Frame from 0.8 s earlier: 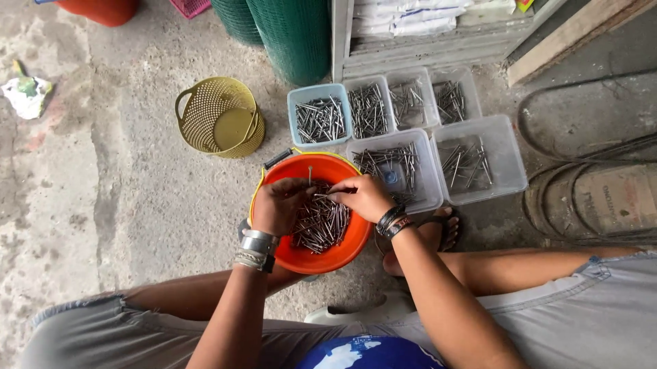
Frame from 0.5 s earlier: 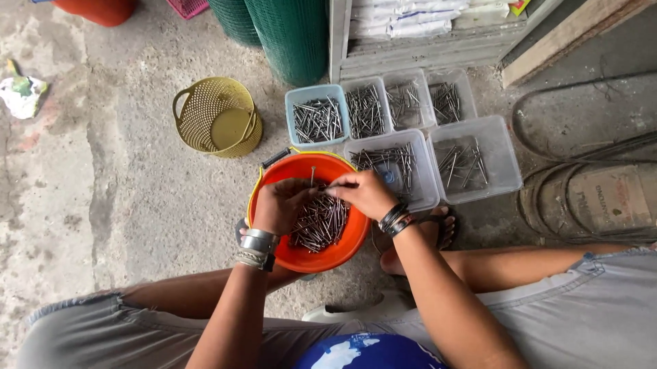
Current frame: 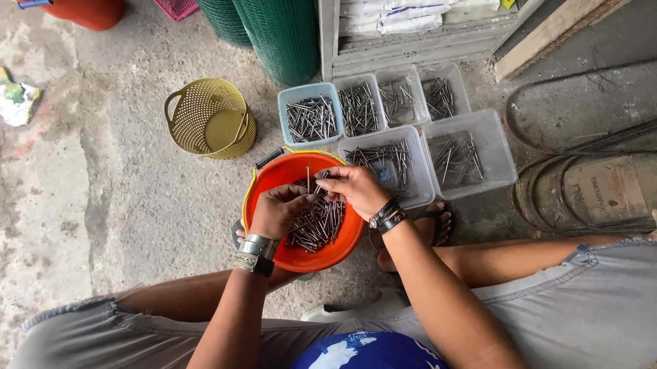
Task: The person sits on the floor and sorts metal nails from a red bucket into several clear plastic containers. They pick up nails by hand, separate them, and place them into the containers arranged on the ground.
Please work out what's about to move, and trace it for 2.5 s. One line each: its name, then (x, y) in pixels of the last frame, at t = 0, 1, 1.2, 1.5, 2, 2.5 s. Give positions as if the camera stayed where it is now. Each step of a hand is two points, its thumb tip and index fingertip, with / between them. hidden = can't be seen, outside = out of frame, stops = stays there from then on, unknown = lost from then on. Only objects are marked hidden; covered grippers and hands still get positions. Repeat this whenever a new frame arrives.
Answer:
long metal nail: (308, 179) (284, 177) (277, 177) (282, 178) (302, 181) (306, 182)
metal nail: (319, 186) (304, 191) (302, 190) (298, 195) (310, 196) (311, 198)
left hand: (320, 198)/(315, 194) (298, 178)/(295, 177) (295, 176)/(289, 176) (294, 182)/(285, 182) (313, 198)/(307, 192) (315, 198)/(309, 191)
right hand: (320, 184)/(318, 175) (316, 180)/(313, 176) (311, 185)/(308, 182) (325, 183)/(326, 177) (315, 200)/(318, 191) (317, 202)/(320, 192)

